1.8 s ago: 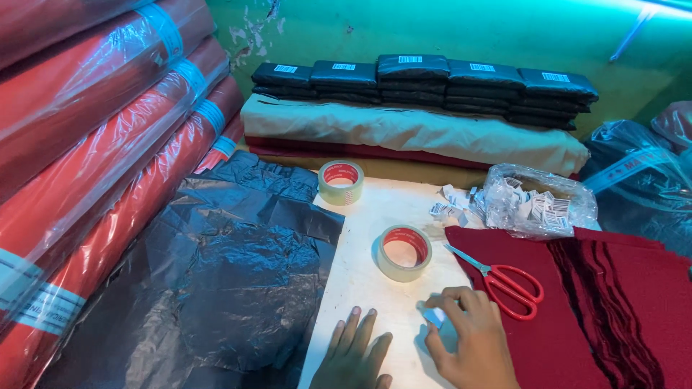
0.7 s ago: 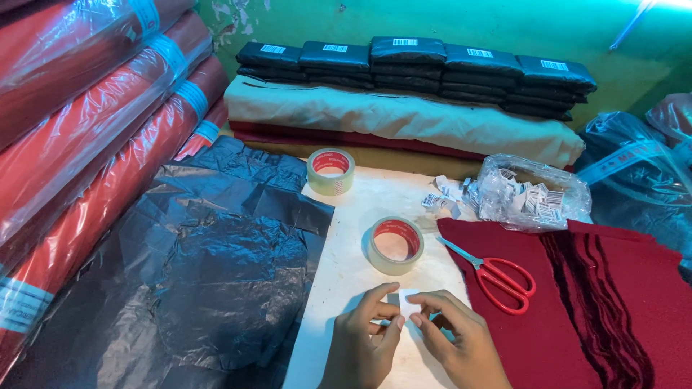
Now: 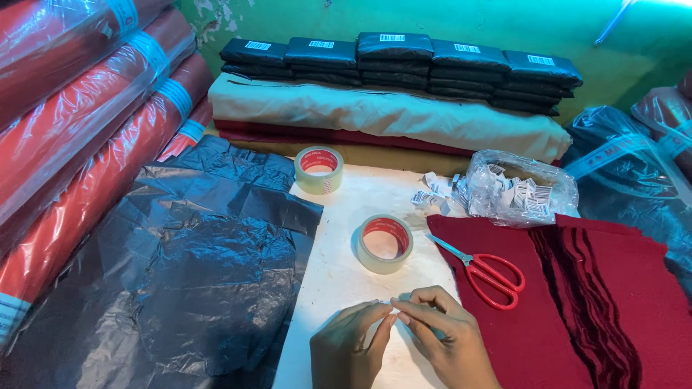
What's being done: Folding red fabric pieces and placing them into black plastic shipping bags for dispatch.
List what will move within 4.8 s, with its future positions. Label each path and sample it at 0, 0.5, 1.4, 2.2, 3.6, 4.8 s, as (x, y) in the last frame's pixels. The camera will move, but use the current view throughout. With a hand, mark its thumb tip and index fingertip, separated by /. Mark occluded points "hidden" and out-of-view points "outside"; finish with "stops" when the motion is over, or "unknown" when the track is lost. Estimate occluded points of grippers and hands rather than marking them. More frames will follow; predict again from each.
left hand: (393, 315)/(390, 305) (392, 317)/(391, 311) (391, 322)/(389, 325) (393, 316)/(391, 316) (405, 308)/(403, 309) (379, 300)/(383, 295)
right hand: (406, 317)/(393, 302) (404, 319)/(397, 309) (400, 323)/(394, 327) (409, 312)/(405, 319) (444, 252)/(442, 253) (403, 270)/(398, 261)

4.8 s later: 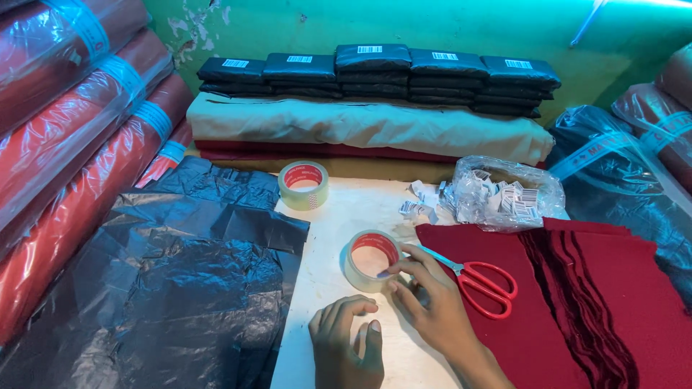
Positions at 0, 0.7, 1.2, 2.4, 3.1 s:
clear tape roll with red core: (372, 261) (365, 300) (365, 299) (341, 227) (302, 176)
red-handled scissors: (474, 278) (474, 278) (474, 278) (468, 281) (310, 160)
left hand: (371, 319)/(375, 312) (381, 315)/(347, 284) (385, 318)/(340, 283) (354, 256)/(336, 246) (317, 215)/(273, 160)
right hand: (394, 285)/(389, 275) (396, 306)/(381, 296) (383, 322)/(381, 314) (462, 306)/(472, 262) (308, 179)/(317, 152)

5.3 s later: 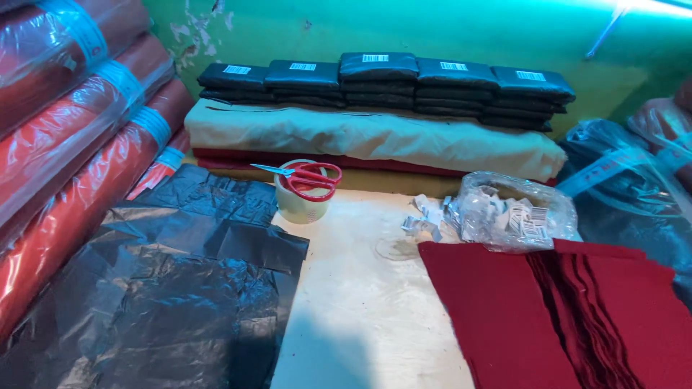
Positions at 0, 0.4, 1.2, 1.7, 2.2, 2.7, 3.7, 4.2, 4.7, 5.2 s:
bunch of small black plastic bags: (192, 324) (192, 324) (192, 324) (192, 324) (192, 324) (192, 324) (192, 324) (192, 324) (192, 324) (189, 372)

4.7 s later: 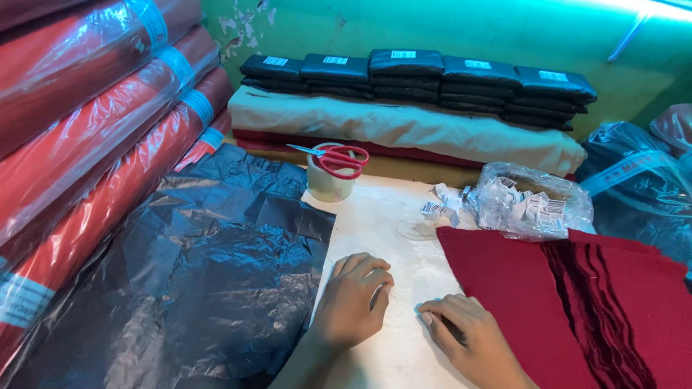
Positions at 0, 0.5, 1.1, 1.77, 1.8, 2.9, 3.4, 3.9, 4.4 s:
bunch of small black plastic bags: (232, 297) (237, 306) (391, 296) (410, 308) (409, 307) (392, 304) (394, 297) (396, 297) (399, 313)
left hand: (385, 289)/(391, 286) (324, 286)/(302, 254) (373, 283)/(384, 245) (373, 274)/(359, 243) (374, 274)/(356, 242) (358, 279)/(370, 250) (360, 277)/(361, 242) (361, 274)/(357, 240) (363, 275)/(366, 245)
right hand: (427, 318)/(419, 314) (427, 319)/(418, 314) (438, 304)/(425, 295) (432, 301)/(445, 268) (434, 300)/(445, 267) (425, 326)/(419, 283) (429, 325)/(419, 294) (431, 333)/(416, 305) (445, 328)/(424, 324)

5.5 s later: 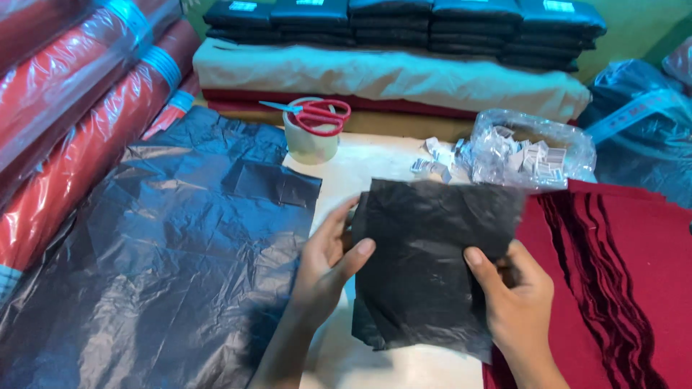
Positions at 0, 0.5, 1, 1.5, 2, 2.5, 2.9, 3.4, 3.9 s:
bunch of small black plastic bags: (427, 265) (418, 282) (411, 283) (412, 285) (403, 282) (324, 239) (235, 302) (188, 314) (188, 314)
single small black plastic bag: hidden hidden hidden hidden hidden (402, 300) (389, 299) (388, 292) (384, 286)
left hand: (371, 245)/(367, 205) (369, 235)/(373, 236) (358, 226)/(350, 231) (360, 230)/(349, 244) (354, 229)/(355, 239) (257, 201)/(264, 226) (184, 231)/(179, 236) (167, 271)/(151, 246) (443, 364)/(441, 333)
right hand: (475, 256)/(477, 256) (452, 256)/(465, 271) (444, 264)/(443, 248) (443, 266)/(445, 241) (453, 264)/(452, 252) (418, 291)/(416, 262) (414, 302)/(406, 273) (403, 305)/(396, 282) (486, 334)/(485, 295)

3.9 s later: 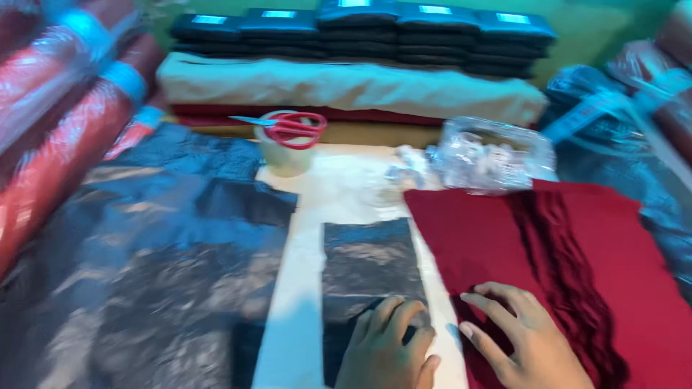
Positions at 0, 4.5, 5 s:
single small black plastic bag: (371, 292) (255, 289) (255, 289)
red fabric piece: (487, 270) (384, 263) (385, 268)
right hand: (467, 333)/(466, 295) (431, 226)/(396, 211) (436, 228)/(411, 214)

